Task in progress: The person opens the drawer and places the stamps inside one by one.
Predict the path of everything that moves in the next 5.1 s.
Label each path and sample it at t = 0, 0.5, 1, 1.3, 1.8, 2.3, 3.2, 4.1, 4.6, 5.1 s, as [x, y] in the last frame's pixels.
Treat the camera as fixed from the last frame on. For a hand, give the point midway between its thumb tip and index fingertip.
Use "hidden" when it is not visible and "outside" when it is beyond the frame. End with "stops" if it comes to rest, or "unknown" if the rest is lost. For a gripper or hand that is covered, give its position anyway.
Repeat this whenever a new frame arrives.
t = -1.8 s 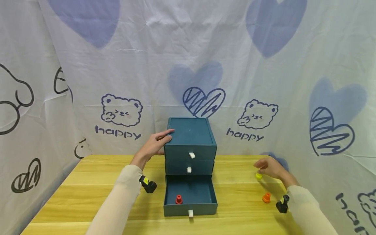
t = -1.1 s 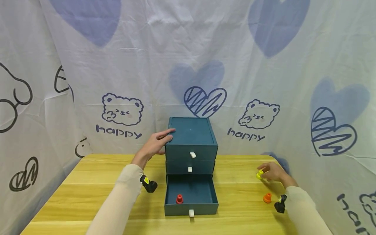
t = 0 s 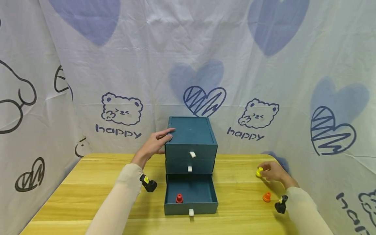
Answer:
yellow stamp: [259, 172] [254, 167] [242, 167] [237, 167] [229, 169] [218, 173] [201, 182] [194, 187] [191, 188] [190, 187]
right hand: [255, 168] [248, 164] [236, 163] [231, 162] [224, 166] [214, 170] [197, 178] [191, 182] [188, 183] [188, 182]

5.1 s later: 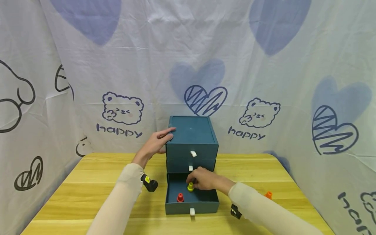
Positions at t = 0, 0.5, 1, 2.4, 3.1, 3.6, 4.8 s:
orange stamp: [269, 195] [269, 195] [269, 195] [269, 195] [268, 196] [268, 196] [260, 189]
right hand: [189, 181] [199, 177] [215, 174] [263, 187] [263, 192] [262, 192] [253, 186]

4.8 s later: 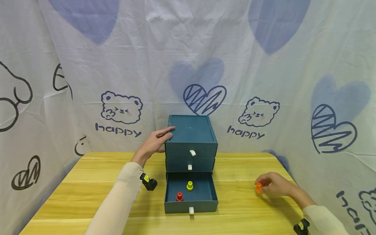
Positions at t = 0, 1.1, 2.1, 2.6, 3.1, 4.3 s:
orange stamp: [259, 188] [224, 181] [206, 184] [203, 188] [202, 191] [200, 194]
right hand: [252, 184] [220, 179] [203, 182] [200, 184] [199, 187] [199, 190]

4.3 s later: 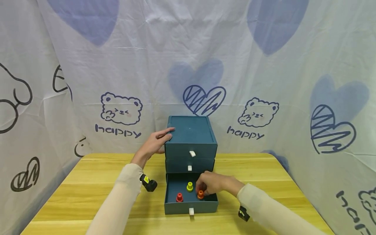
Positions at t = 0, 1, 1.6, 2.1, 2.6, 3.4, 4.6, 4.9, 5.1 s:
teal drawer with white pull tab: [191, 196] [191, 196] [191, 196] [191, 196] [191, 196] [191, 194] [189, 183] [189, 180] [189, 180]
right hand: [199, 190] [195, 184] [194, 199] [191, 208] [188, 208] [188, 206] [187, 186] [187, 182] [186, 181]

